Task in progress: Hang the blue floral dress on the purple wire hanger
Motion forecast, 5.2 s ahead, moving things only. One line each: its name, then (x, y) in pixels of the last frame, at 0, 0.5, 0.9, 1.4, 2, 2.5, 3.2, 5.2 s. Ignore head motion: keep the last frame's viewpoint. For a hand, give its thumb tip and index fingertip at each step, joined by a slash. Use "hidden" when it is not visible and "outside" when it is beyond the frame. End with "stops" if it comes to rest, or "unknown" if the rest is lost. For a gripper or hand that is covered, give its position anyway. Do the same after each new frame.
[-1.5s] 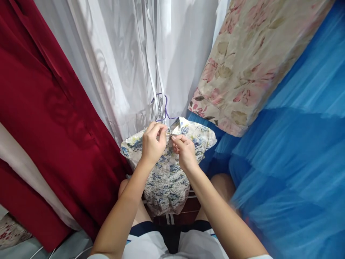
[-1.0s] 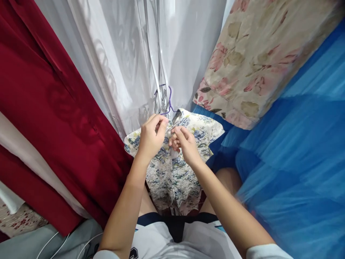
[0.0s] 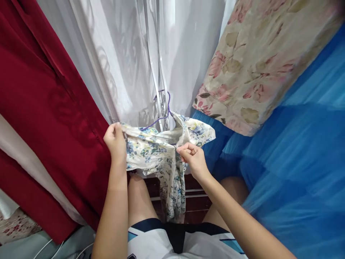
blue floral dress: (167, 160) (192, 176) (194, 214) (187, 208) (167, 178) (165, 173) (171, 175) hidden
left hand: (120, 125)/(123, 128) (165, 170)/(169, 172) (197, 188)/(205, 195) (171, 201)/(174, 202) (127, 155)/(127, 158) (133, 136)/(136, 138) (136, 134)/(140, 130) unknown
right hand: (177, 150)/(179, 154) (206, 166)/(210, 173) (190, 176)/(190, 191) (181, 174)/(183, 183) (185, 145)/(184, 136) (183, 146)/(187, 149) (210, 142)/(210, 118) (207, 230)/(179, 190)

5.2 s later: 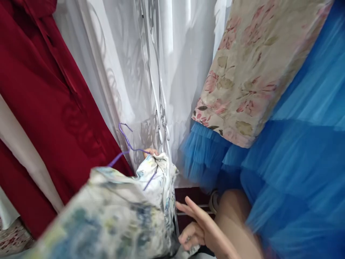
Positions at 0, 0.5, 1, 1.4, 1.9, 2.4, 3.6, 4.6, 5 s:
blue floral dress: hidden hidden (157, 189) (158, 189) (160, 184) (164, 186) (170, 202) (200, 199) (168, 186)

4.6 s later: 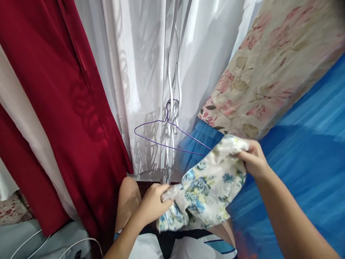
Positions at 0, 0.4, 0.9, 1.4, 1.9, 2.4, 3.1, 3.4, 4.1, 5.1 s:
blue floral dress: (205, 191) (174, 176) (165, 170) (172, 174) (172, 178) (176, 167) (152, 200) (168, 169) (173, 177) (175, 176)
purple wire hanger: (168, 133) (168, 133) (168, 133) (168, 133) (172, 128) (148, 125) (164, 155) (185, 123) (181, 131) (181, 131)
left hand: (172, 199)/(169, 199) (147, 161)/(149, 160) (129, 132)/(133, 131) (147, 125)/(143, 119) (155, 129)/(156, 128) (143, 123)/(140, 131) (184, 143)/(187, 137) (132, 147)/(150, 144) (158, 184)/(153, 173) (147, 185)/(144, 178)
right hand: (225, 152)/(229, 154) (187, 133)/(185, 134) (188, 136)/(184, 134) (208, 146)/(194, 149) (214, 158)/(208, 159) (207, 132)/(200, 139) (196, 178)/(196, 150) (208, 150)/(212, 127) (209, 184)/(206, 182) (192, 188)/(195, 198)

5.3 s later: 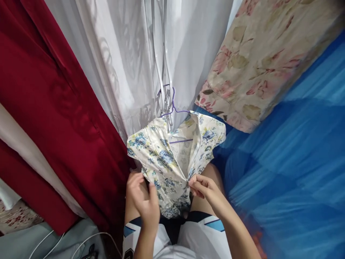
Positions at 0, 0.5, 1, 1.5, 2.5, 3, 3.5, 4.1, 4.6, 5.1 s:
blue floral dress: (172, 169) (174, 161) (174, 166) (171, 156) (187, 152) (181, 167) (205, 170) (191, 212) (224, 211) (192, 173)
left hand: (152, 182)/(145, 175) (184, 190)/(186, 193) (169, 145)/(172, 137) (121, 121)/(125, 122) (127, 136)/(130, 135) (146, 159)/(150, 155) (191, 177)/(199, 176) (190, 189)/(200, 188) (184, 200)/(178, 203) (159, 172)/(156, 180)
right hand: (190, 182)/(192, 189) (186, 152)/(185, 156) (182, 136)/(182, 142) (173, 150)/(176, 158) (173, 175)/(176, 182) (191, 174)/(194, 182) (183, 189)/(179, 185) (184, 209)/(178, 198) (240, 195)/(239, 188) (208, 119)/(206, 121)

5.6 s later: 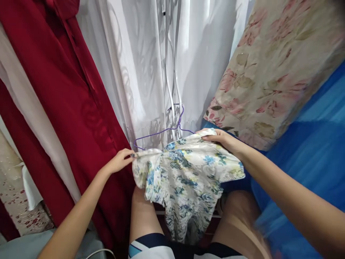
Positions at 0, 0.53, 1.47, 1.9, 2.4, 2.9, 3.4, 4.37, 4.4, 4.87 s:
blue floral dress: (183, 180) (182, 182) hidden hidden (172, 184) (167, 185) (176, 178) (175, 178) (175, 177) (171, 169)
left hand: (136, 157)/(136, 159) (144, 134)/(144, 132) unknown
right hand: (203, 139)/(198, 134) (212, 139)/(202, 147) outside/(230, 216) unknown

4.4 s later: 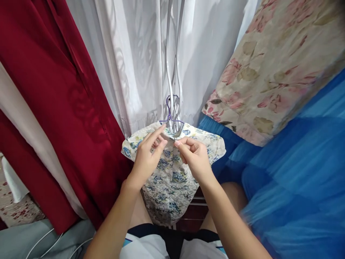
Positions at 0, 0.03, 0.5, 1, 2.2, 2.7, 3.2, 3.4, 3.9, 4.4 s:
blue floral dress: (171, 173) (172, 172) (167, 163) (184, 180) (195, 170) (172, 177) (171, 178) (179, 177) (174, 171) (177, 176)
left hand: (166, 145)/(168, 137) (168, 142)/(171, 137) (124, 129)/(127, 131) unknown
right hand: (176, 141)/(178, 149) (176, 141)/(178, 149) (169, 163)/(175, 170) (190, 177)/(196, 188) (197, 130)/(198, 130) (178, 135)/(179, 137) (182, 133)/(184, 139) (184, 132)/(185, 137) (191, 131)/(187, 136) unknown

